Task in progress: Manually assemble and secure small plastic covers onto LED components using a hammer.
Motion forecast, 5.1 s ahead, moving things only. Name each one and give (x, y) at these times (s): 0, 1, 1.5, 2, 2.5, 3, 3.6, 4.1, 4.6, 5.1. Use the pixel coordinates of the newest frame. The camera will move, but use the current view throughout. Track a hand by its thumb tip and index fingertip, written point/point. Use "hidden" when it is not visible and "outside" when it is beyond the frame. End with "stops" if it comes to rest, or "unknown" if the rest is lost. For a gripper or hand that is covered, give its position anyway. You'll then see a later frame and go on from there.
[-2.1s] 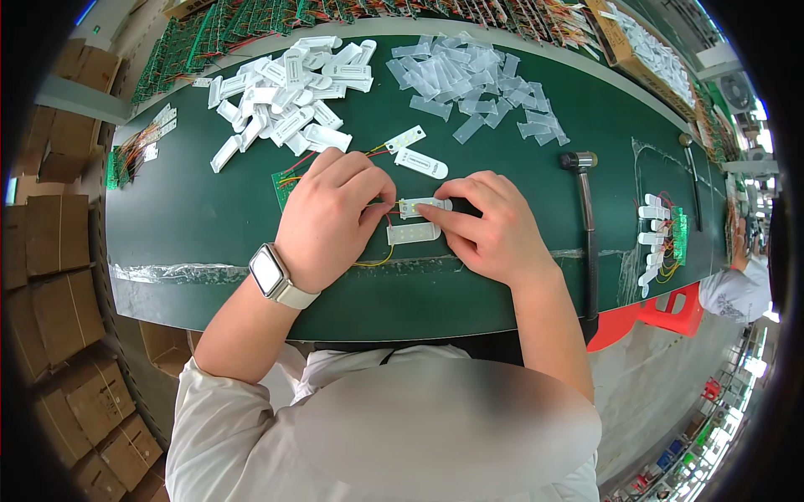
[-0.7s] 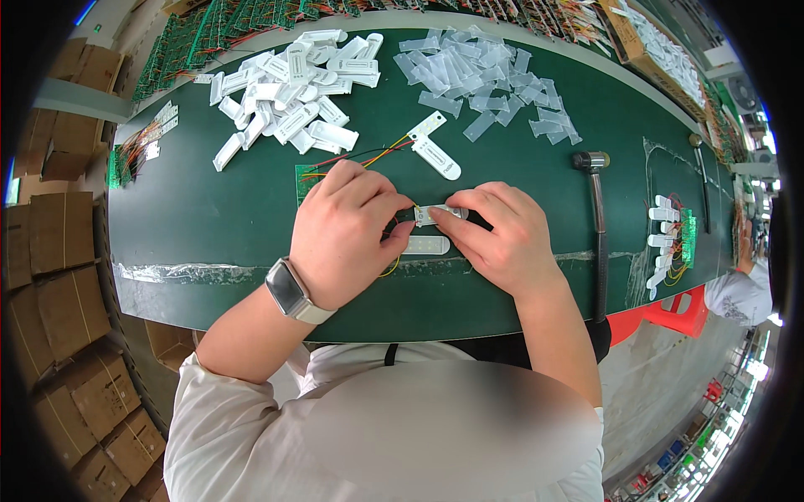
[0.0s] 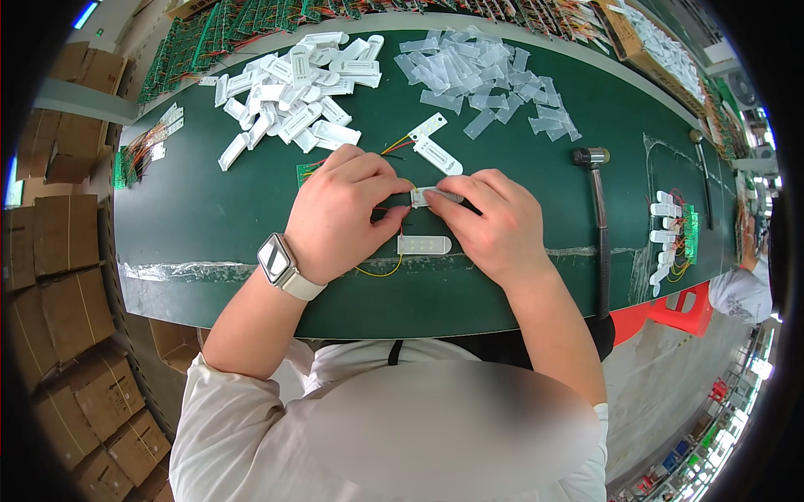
left hand: (395, 212)/(404, 190) (391, 208)/(407, 172) (395, 212)/(410, 175) stops

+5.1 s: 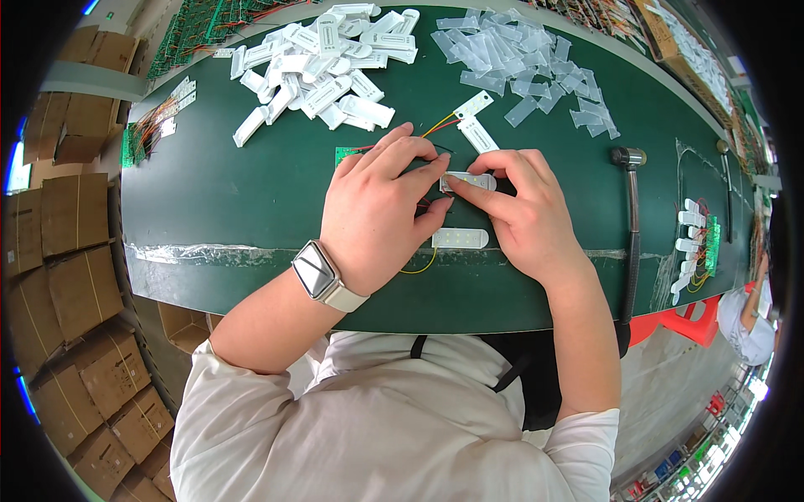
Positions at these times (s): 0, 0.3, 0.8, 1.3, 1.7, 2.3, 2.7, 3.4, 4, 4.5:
right hand: (487, 197)/(452, 181) (488, 195)/(452, 178) (483, 190)/(465, 164) (485, 188)/(470, 163) (485, 192)/(468, 166) (487, 192)/(469, 167) (489, 189)/(470, 169) (490, 190)/(472, 166) (490, 187)/(476, 162) (482, 189)/(475, 170)

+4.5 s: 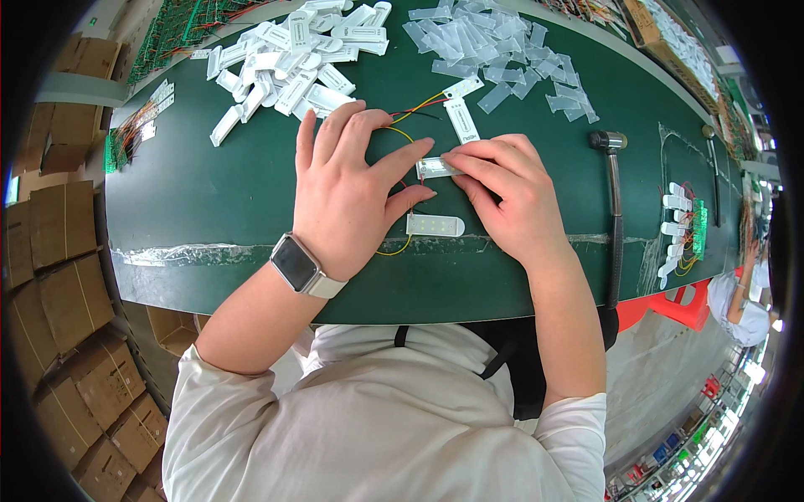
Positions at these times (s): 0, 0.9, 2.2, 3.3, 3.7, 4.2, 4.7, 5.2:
green circuit board with wired LED strips: hidden (333, 151) (327, 140) (325, 185) (325, 186) (323, 187) (325, 186) (338, 166)
left hand: (419, 192)/(416, 141) (417, 184)/(424, 157) (400, 166)/(417, 138) (379, 167)/(407, 154) (378, 165)/(407, 152) (377, 165)/(408, 153) (380, 165)/(411, 153) (366, 169)/(411, 157)
right hand: (458, 178)/(450, 158) (463, 184)/(454, 145) (459, 184)/(444, 172) (460, 180)/(444, 172) (455, 182)/(442, 173) (454, 184)/(434, 171) stops

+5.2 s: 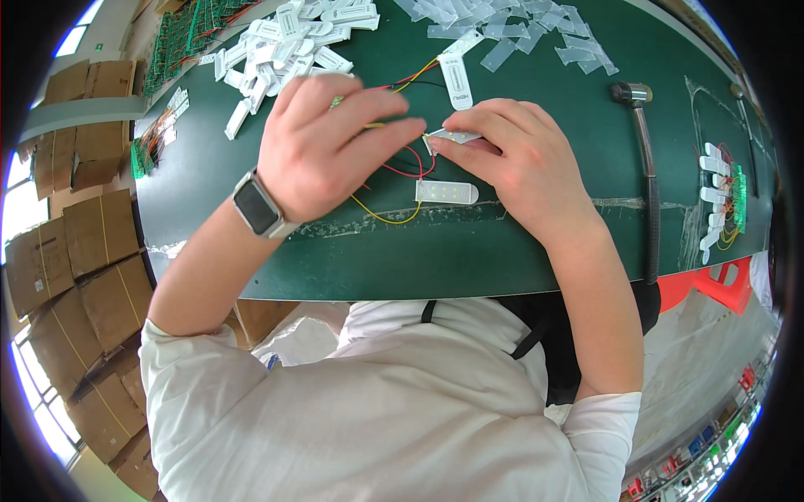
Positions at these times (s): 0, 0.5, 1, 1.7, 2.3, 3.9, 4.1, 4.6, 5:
clear plastic cover: (498, 55) (498, 55) (498, 55) (498, 55) (498, 55) (498, 55) (498, 55) (494, 60) (528, 82)
left hand: (373, 144)/(412, 125) (386, 180)/(422, 125) (411, 165)/(421, 122) (423, 163)/(425, 123) (426, 164)/(427, 112) (440, 172)/(433, 114) (437, 174)/(430, 115) unknown
right hand: (465, 153)/(441, 143) (460, 155)/(444, 143) (462, 156)/(448, 143) (464, 153)/(448, 141) (466, 152)/(443, 140) (606, 100)/(602, 63) (532, 78)/(527, 47) (500, 83)/(514, 70) (538, 81)/(540, 71)

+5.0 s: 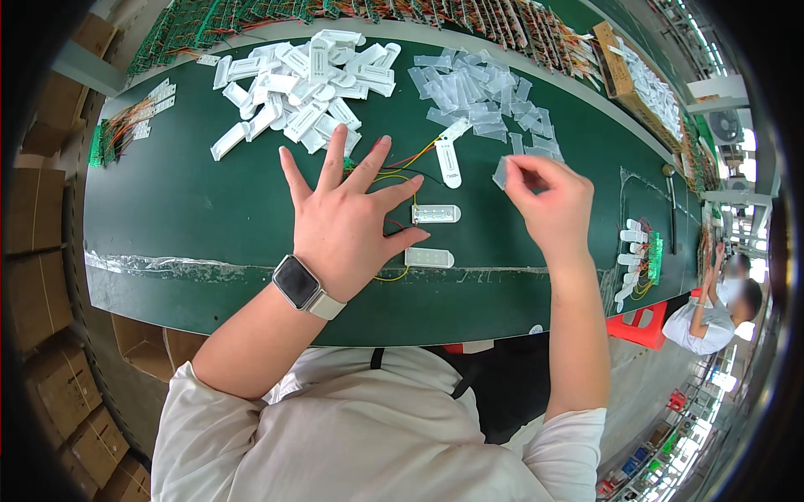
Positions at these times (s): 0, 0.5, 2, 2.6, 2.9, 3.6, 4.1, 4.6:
clear plastic cover: (504, 174) (497, 228) (482, 258) (493, 234) (434, 213) stops
right hand: (507, 171)/(510, 163) (511, 227)/(514, 205) (490, 273)/(484, 248) (492, 251)/(497, 227) (448, 230)/(448, 203) (445, 227)/(444, 205) (442, 225)/(443, 205) (494, 239)/(507, 200)

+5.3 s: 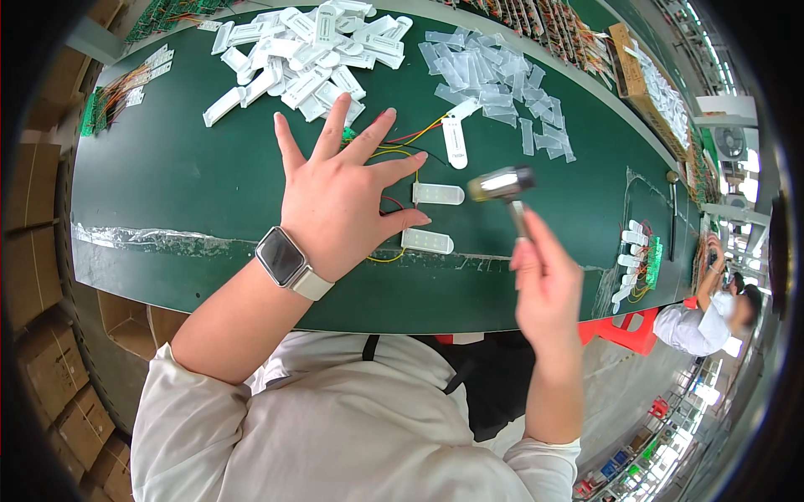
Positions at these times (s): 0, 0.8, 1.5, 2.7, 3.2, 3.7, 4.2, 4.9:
green circuit board with wired LED strips: (342, 164) (342, 164) hidden (308, 181) (310, 184) (311, 183) (316, 178) (320, 194)
white plastic LED housing: (455, 142) (455, 142) (455, 142) (472, 189) stops
black-handled hammer: (530, 255) (503, 262) (588, 249) stops
right hand: (523, 245)/(522, 210) (496, 255)/(492, 211) (572, 229)/(586, 199) (478, 185)/(475, 173) (444, 151)/(452, 132) (462, 169)/(463, 162) (473, 183)/(473, 170) (479, 185)/(483, 178)

